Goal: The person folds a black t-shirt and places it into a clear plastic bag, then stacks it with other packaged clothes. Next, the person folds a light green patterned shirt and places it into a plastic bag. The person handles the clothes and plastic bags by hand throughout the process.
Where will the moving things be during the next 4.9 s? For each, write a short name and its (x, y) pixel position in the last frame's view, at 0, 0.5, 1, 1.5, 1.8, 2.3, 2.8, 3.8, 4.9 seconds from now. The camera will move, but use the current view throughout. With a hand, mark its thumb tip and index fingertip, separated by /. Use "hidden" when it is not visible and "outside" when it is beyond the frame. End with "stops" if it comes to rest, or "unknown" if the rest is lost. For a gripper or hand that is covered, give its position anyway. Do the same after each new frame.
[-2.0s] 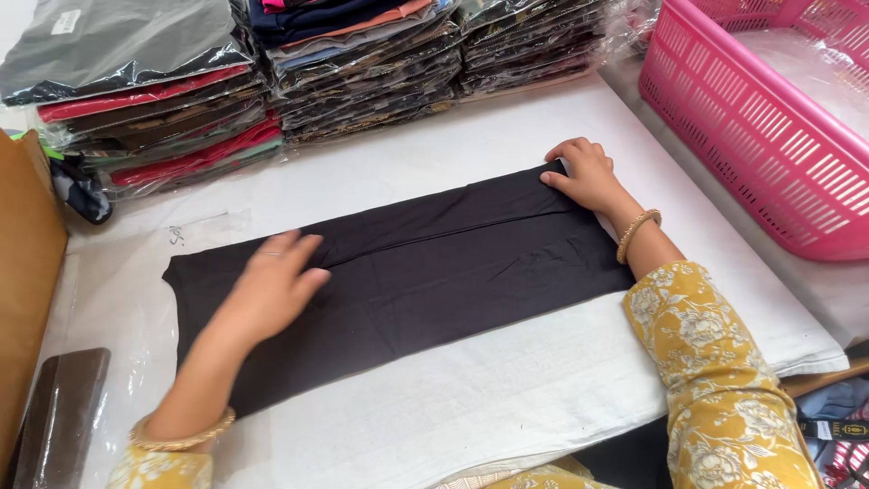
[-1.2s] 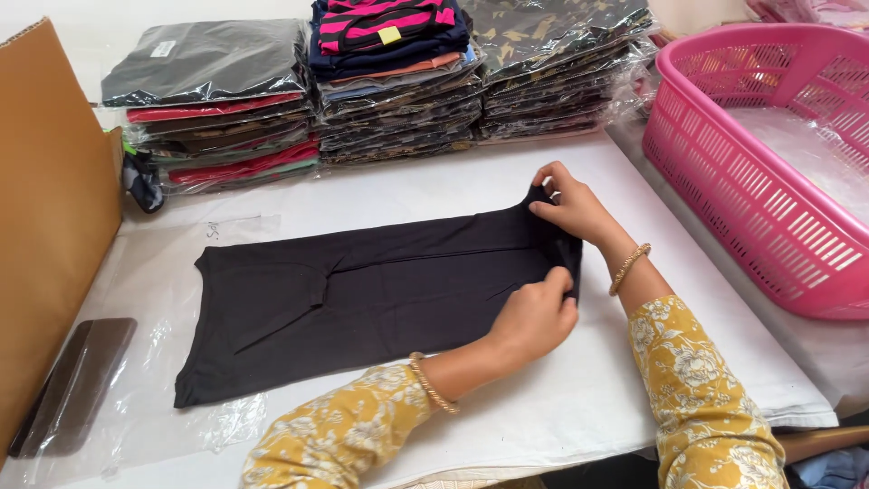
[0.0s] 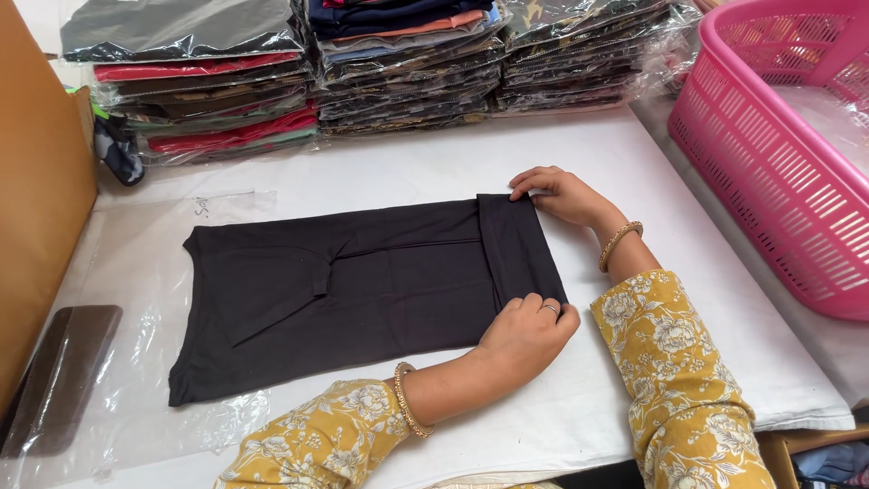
black t-shirt with butterfly print: (373, 296) (370, 278) (294, 293) (292, 294) (255, 235) (397, 174) (423, 223) stops
left hand: (551, 332)/(558, 320) (517, 302)/(525, 291) (223, 332)/(213, 351) (211, 357)/(186, 356) (105, 286)/(90, 256) (280, 113)/(283, 72) (294, 277)/(316, 249) (355, 266)/(345, 238) (358, 286)/(357, 278)
right hand: (537, 203)/(514, 201) (519, 169)/(510, 169) (229, 204)/(226, 195) (226, 215)/(221, 203) (312, 106)/(317, 75) (496, 98)/(494, 75) (550, 256)/(539, 239) (519, 235)/(518, 232) (503, 255)/(519, 253)

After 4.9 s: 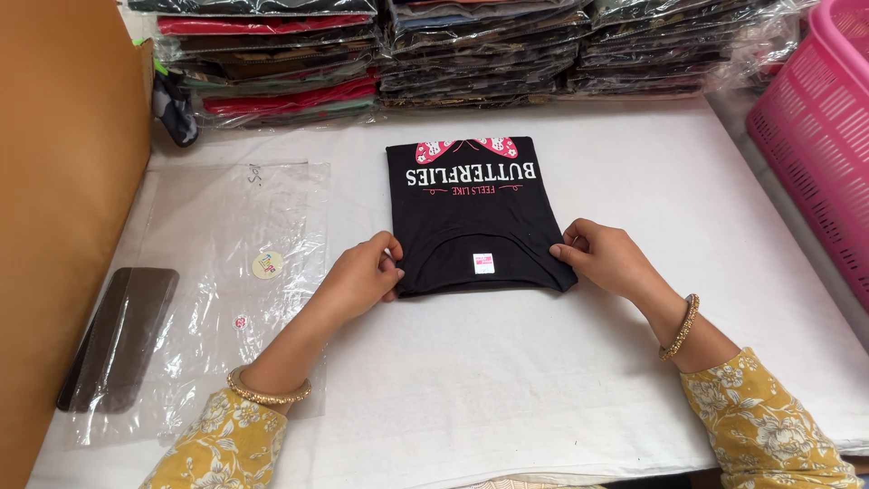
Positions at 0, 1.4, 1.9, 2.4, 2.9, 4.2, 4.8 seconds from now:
black t-shirt with butterfly print: (472, 215) (472, 224) (472, 214) (585, 136) (688, 115) (704, 109) (725, 108)
clear plastic bag with round stickers: (210, 285) (210, 285) (210, 285) (210, 285) (210, 285) (201, 280) (419, 248)
plain clear plastic bag: hidden hidden (210, 371) (232, 349) (442, 277) (428, 229) (428, 229)
left hand: (400, 274)/(398, 264) (423, 271)/(388, 225) (468, 258)/(448, 224) (289, 254)/(242, 233) (416, 334)/(458, 312) (257, 249)/(250, 240) (404, 292)/(432, 308)
right hand: (553, 251)/(567, 250) (529, 240)/(556, 199) (479, 210)/(482, 209) (600, 135)/(591, 129) (708, 125)/(698, 107) (723, 125)/(718, 111) (742, 127)/(737, 116)

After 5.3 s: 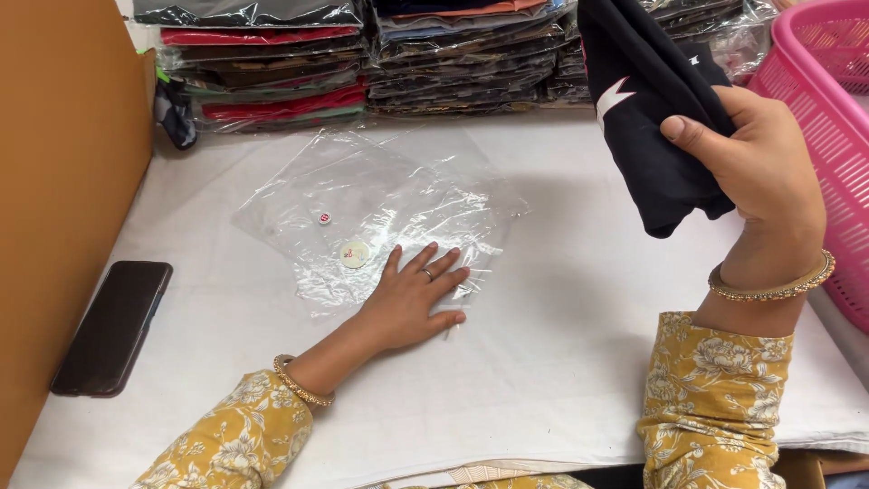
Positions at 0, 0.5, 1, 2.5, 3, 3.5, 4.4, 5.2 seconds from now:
black t-shirt with butterfly print: (652, 115) (545, 122) (406, 222) (422, 254) (409, 223) (545, 145) (534, 149) (486, 296)
clear plastic bag with round stickers: (373, 231) (345, 233) (368, 260) (394, 283) (394, 283) (366, 226) (389, 218) (391, 199)
left hand: (462, 318)/(470, 268) (435, 311)/(462, 291) (462, 411)/(488, 358) (359, 266)/(344, 216) (391, 245)/(409, 226) (425, 300)/(426, 296) (399, 279)/(394, 228) (422, 229)/(435, 226)
right hand: (666, 124)/(671, 111) (577, 174)/(579, 141) (424, 252)/(431, 231) (471, 219)/(448, 201) (431, 242)/(435, 219) (562, 164)/(558, 142) (557, 177)/(564, 153) (531, 294)/(491, 284)

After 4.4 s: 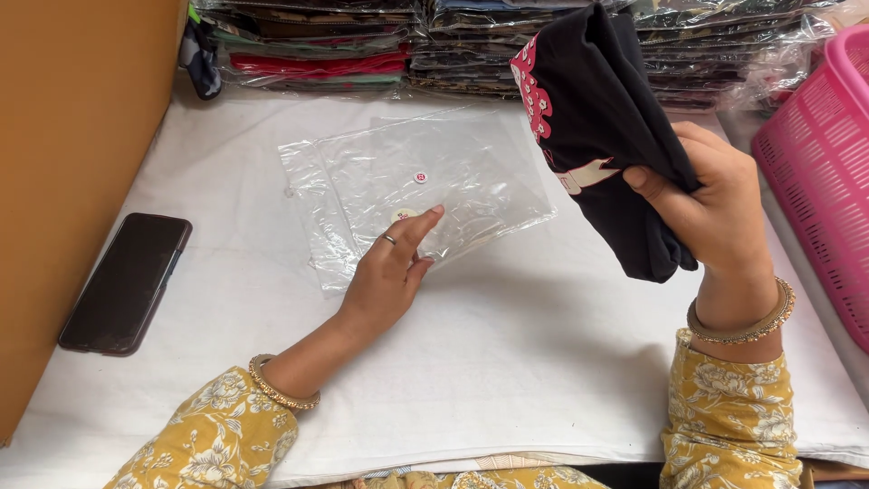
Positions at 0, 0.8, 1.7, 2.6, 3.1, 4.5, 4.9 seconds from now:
black t-shirt with butterfly print: (604, 143) (518, 287) (542, 288) (526, 212) (517, 279) (491, 221) (555, 170)
clear plastic bag with round stickers: (434, 197) (430, 177) (420, 187) (403, 179) (433, 165) (505, 143) (566, 155)
left hand: (431, 261)/(437, 209) (458, 212)/(468, 211) (490, 220)/(494, 202) (459, 207)/(464, 225) (489, 229)/(497, 211) (466, 186)/(481, 170) (502, 230)/(525, 227)
right hand: (625, 175)/(636, 150) (564, 290)/(524, 276) (543, 265)/(523, 241) (566, 250)/(549, 236) (511, 257)/(502, 258) (493, 220)/(489, 196) (581, 163)/(597, 119)

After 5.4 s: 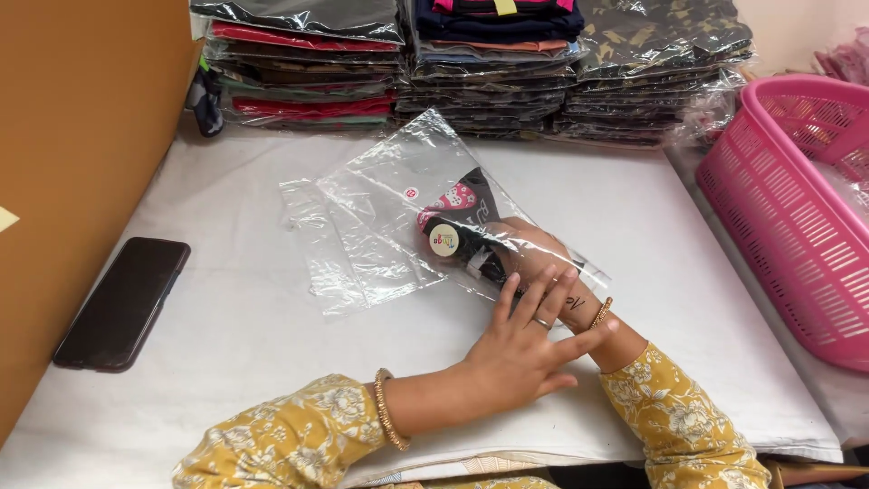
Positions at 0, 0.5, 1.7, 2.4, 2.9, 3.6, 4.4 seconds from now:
black t-shirt with butterfly print: (472, 238) (524, 266) (514, 249) (513, 236) (496, 222) (500, 220) (485, 226)
clear plastic bag with round stickers: (455, 217) (524, 235) (507, 236) (505, 219) (493, 225) (502, 232) (483, 233)
left hand: (578, 376)/(613, 324) (469, 247)/(439, 207) (444, 226)/(426, 221) (480, 294)/(471, 256) (483, 294)/(481, 267) (551, 313)/(579, 282) (551, 321)/(560, 306)
right hand: (500, 244)/(490, 226) (518, 248)/(520, 232) (512, 260)/(510, 233) (539, 258)/(526, 252) (505, 278)/(491, 233) (469, 226)/(461, 195) (427, 208)/(407, 180)

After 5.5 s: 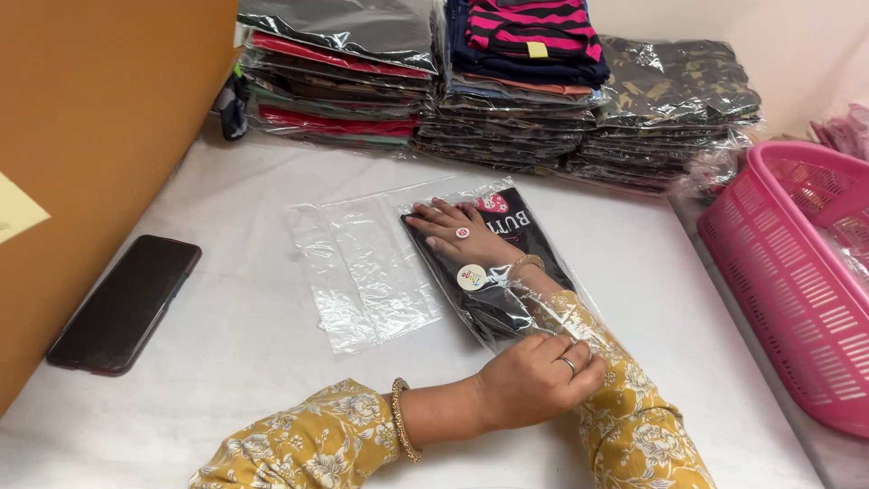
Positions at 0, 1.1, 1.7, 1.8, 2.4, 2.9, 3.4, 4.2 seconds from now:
black t-shirt with butterfly print: (486, 265) (494, 266) (504, 271) (504, 266) (503, 283) (499, 275) (501, 282) (492, 256)
clear plastic bag with round stickers: (496, 274) (516, 289) (520, 303) (518, 300) (524, 309) (517, 304) (516, 310) (496, 299)
left hand: (580, 376)/(593, 360) (578, 409)/(596, 357) (485, 244)/(482, 237) (487, 250)/(486, 233) (484, 256)/(481, 229) (511, 298)/(520, 259) (513, 301)/(519, 266) (448, 282)/(434, 257)
right hand: (427, 241)/(408, 219) (502, 336)/(485, 299) (497, 378)/(471, 333) (498, 389)/(473, 341) (573, 395)/(550, 360) (538, 351)/(544, 294) (550, 347)/(557, 296) (529, 243)/(533, 207)

